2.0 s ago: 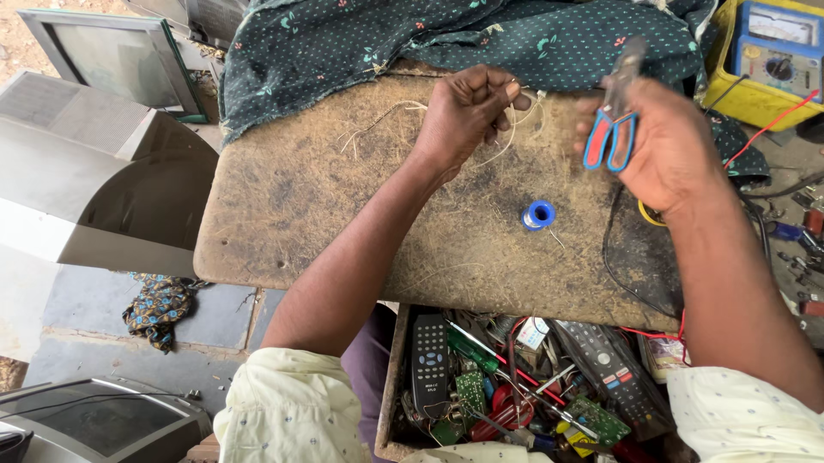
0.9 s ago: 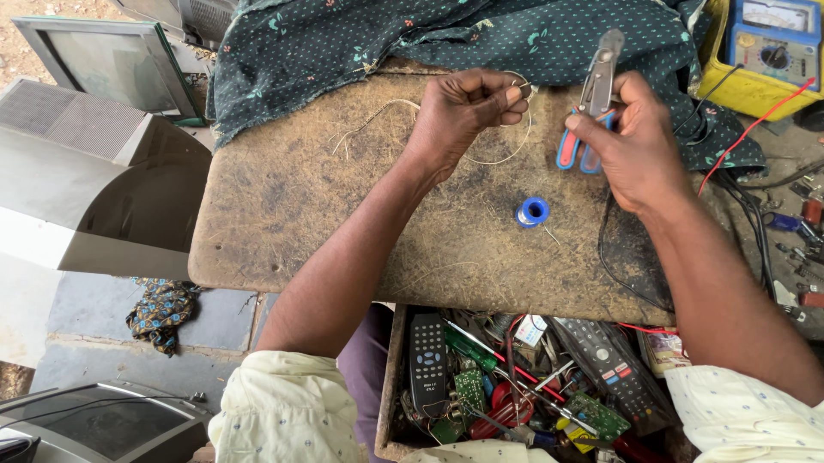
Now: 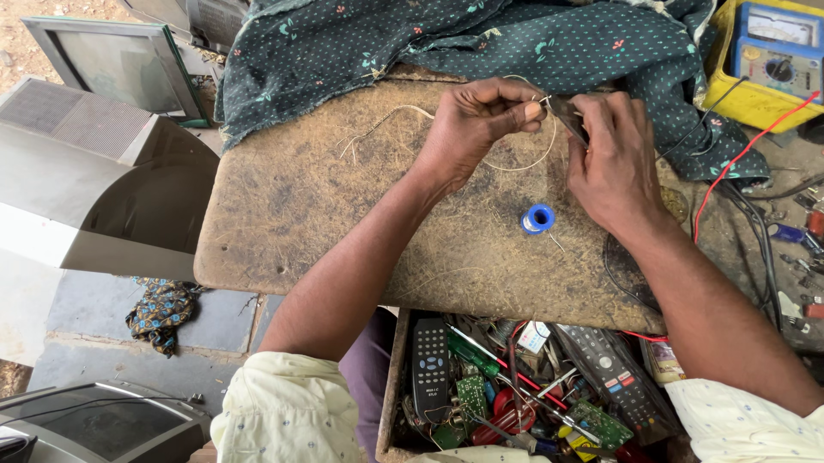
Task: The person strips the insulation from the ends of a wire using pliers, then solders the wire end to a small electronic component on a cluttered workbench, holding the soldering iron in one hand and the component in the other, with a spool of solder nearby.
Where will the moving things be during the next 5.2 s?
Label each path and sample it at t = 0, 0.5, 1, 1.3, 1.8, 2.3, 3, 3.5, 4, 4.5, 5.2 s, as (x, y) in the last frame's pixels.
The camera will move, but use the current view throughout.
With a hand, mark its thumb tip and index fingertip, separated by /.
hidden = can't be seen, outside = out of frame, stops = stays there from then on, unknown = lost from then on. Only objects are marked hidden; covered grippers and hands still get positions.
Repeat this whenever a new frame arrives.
wire stripper pliers with blue and red handles: (569, 120) (568, 121) (565, 123) (581, 110) (565, 118) (562, 121) (562, 121) (562, 123) (563, 124) (561, 126) (596, 113)
thin white wire: (525, 166) (524, 169) (523, 172) (518, 175) (516, 173) (513, 176) (512, 171) (510, 170) (510, 171) (508, 171) (515, 174)
right hand: (576, 139)/(577, 105) (577, 140)/(577, 107) (571, 143)/(575, 123) (574, 128)/(587, 97) (576, 140)/(575, 102) (572, 141)/(571, 113) (564, 144)/(571, 119) (565, 144)/(572, 118) (567, 142)/(571, 117) (563, 144)/(571, 125) (572, 125)/(587, 115)

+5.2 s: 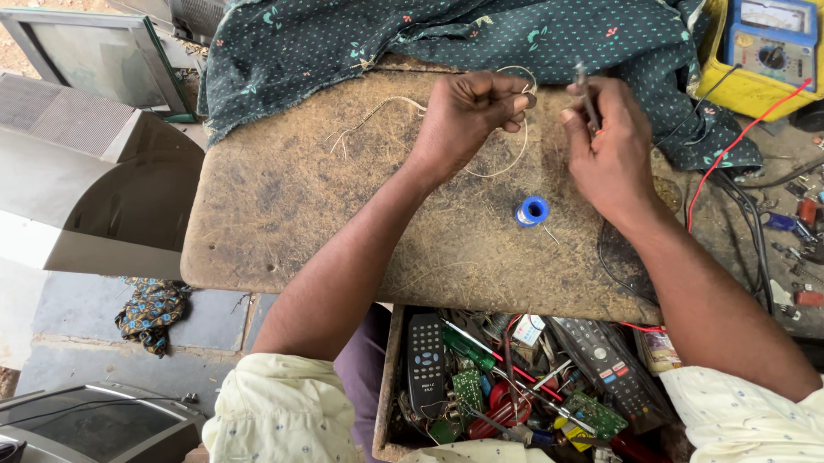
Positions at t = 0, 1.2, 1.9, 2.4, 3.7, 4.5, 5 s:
wire stripper pliers with blue and red handles: (588, 103) (555, 115) (554, 119) (552, 118) (598, 112) (598, 99) (596, 110)
thin white wire: (509, 166) (415, 104) (415, 104) (418, 105) (425, 102) (424, 101) (516, 140)
left hand: (521, 98)/(527, 92) (525, 106)/(531, 100) (525, 108)/(529, 93) (524, 108)/(521, 118) (488, 89)/(517, 77) (522, 90)/(529, 81) (537, 119)/(538, 115)
right hand: (565, 116)/(580, 105) (561, 132)/(564, 108) (559, 139)/(566, 120) (560, 139)/(567, 123) (594, 99)/(577, 97) (587, 112)/(592, 92) (554, 116)/(575, 111)

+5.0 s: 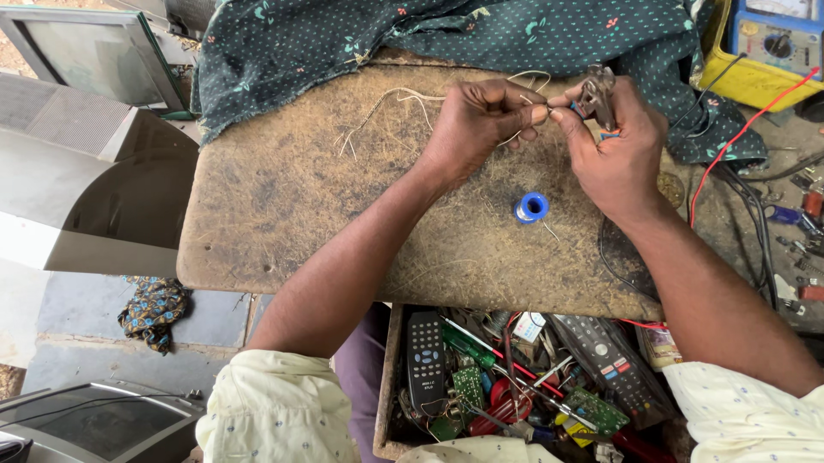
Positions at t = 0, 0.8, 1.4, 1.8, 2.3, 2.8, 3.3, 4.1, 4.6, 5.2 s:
wire stripper pliers with blue and red handles: (596, 103) (586, 103) (563, 103) (557, 104) (557, 106) (553, 107) (548, 109) (545, 111) (589, 85) (572, 95)
thin white wire: (515, 134) (511, 154) (515, 132) (517, 136) (517, 135) (516, 134) (504, 97) (431, 97) (488, 79) (430, 98)
left hand: (537, 112)/(537, 108) (535, 125)/(536, 128) (519, 82)/(527, 73) (522, 88)/(529, 80) (525, 90)/(532, 85) (522, 88)/(525, 93) (530, 103)/(520, 87) (547, 120)/(491, 124) (524, 88)/(489, 105) (502, 70)/(517, 84)
right hand: (554, 109)/(575, 104) (552, 113)/(565, 100) (561, 123)/(571, 89) (558, 122)/(571, 92) (557, 124)/(573, 115) (568, 130)/(575, 121) (552, 126)/(568, 121) (547, 130)/(559, 130) (568, 99)/(576, 103) (526, 138)/(529, 110)

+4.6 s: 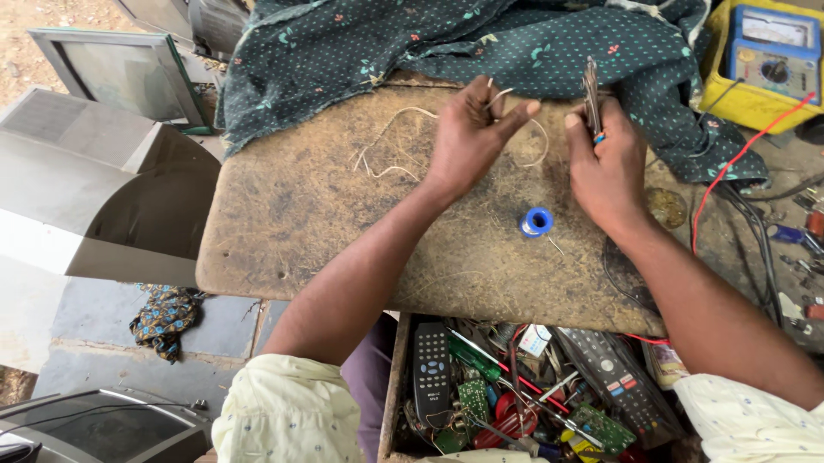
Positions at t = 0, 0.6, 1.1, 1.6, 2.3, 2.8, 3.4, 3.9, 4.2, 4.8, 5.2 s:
wire stripper pliers with blue and red handles: (594, 105) (577, 116) (564, 123) (622, 92) (596, 104) (597, 104) (611, 94) (606, 123) (608, 105) (607, 111) (603, 111)
thin white wire: (496, 99) (439, 116) (519, 135) (502, 113) (511, 122) (513, 125) (498, 114) (482, 98) (482, 102) (507, 122) (511, 131)
left hand: (531, 108)/(496, 123) (510, 91)/(524, 104) (479, 67)/(492, 81) (424, 53)/(443, 65) (539, 132)/(537, 126) (538, 135)/(536, 128) (522, 109)/(522, 116) (504, 91)/(508, 93) (504, 96)/(513, 89) (538, 120)/(542, 118) (544, 140)/(541, 138)
right hand: (573, 119)/(581, 123) (532, 156)/(536, 129) (530, 151)/(536, 138) (587, 111)/(593, 105) (552, 130)/(562, 119) (549, 131)/(567, 121) (585, 111)/(591, 105) (594, 119)/(591, 117) (575, 133)/(587, 112) (561, 125)/(587, 116) (561, 128)/(586, 119)

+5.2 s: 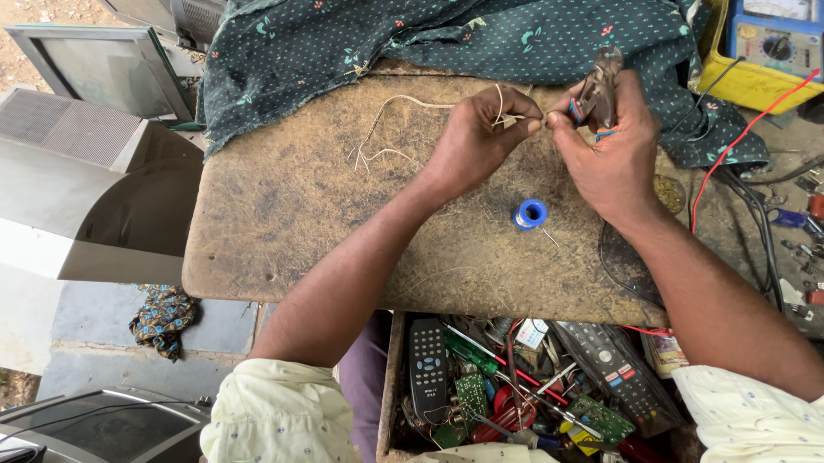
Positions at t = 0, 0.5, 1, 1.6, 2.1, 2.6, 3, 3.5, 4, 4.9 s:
wire stripper pliers with blue and red handles: (599, 95) (592, 96) (589, 100) (561, 105) (556, 107) (556, 109) (553, 110) (557, 109) (541, 119) (596, 86)
thin white wire: (505, 118) (499, 112) (506, 111) (487, 104) (486, 106) (485, 105) (486, 104) (491, 104) (492, 117) (504, 96)
left hand: (538, 126)/(535, 124) (532, 116)/(539, 111) (531, 117)/(532, 119) (522, 95)/(529, 82) (524, 99)/(529, 88) (528, 98)/(533, 92) (521, 100)/(527, 96) (518, 94)/(529, 91) (534, 125)/(488, 131) (500, 92)/(506, 105)
right hand: (556, 114)/(582, 104) (549, 115)/(576, 102) (550, 112)/(573, 101) (556, 122)/(568, 84) (561, 124)/(570, 99) (558, 128)/(573, 109) (563, 126)/(574, 119) (561, 118)/(576, 114) (541, 134)/(556, 141) (544, 123)/(554, 101)

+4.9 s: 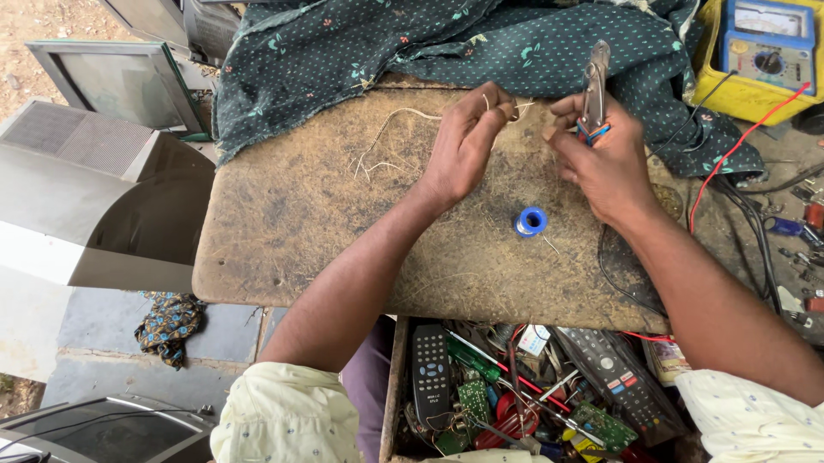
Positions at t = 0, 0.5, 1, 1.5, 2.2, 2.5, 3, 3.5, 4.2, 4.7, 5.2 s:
wire stripper pliers with blue and red handles: (594, 98) (592, 98) (581, 101) (595, 117) (605, 93) (566, 130) (527, 140) (529, 137) (551, 118) (578, 141) (553, 158)
thin white wire: (505, 108) (519, 116) (512, 123) (482, 105) (467, 94) (468, 119) (478, 136) (478, 180) (483, 120) (506, 158) (510, 160)
left hand: (501, 104)/(506, 117) (515, 112)/(513, 117) (524, 126)/(521, 124) (509, 96)/(509, 101) (497, 82)/(498, 94) (465, 56)/(468, 73) (456, 64)/(467, 81) (432, 52)/(441, 75) (377, 35)/(388, 58) (522, 107)/(528, 101) (532, 113)/(534, 114)
right hand: (544, 134)/(553, 113) (542, 137)/(545, 118) (540, 132)/(545, 129) (596, 96)/(577, 102) (582, 122)/(593, 101) (530, 159)/(545, 140) (494, 180)/(519, 154) (520, 167)/(533, 135) (550, 140)/(564, 117) (544, 139)/(565, 116) (534, 157)/(540, 132)

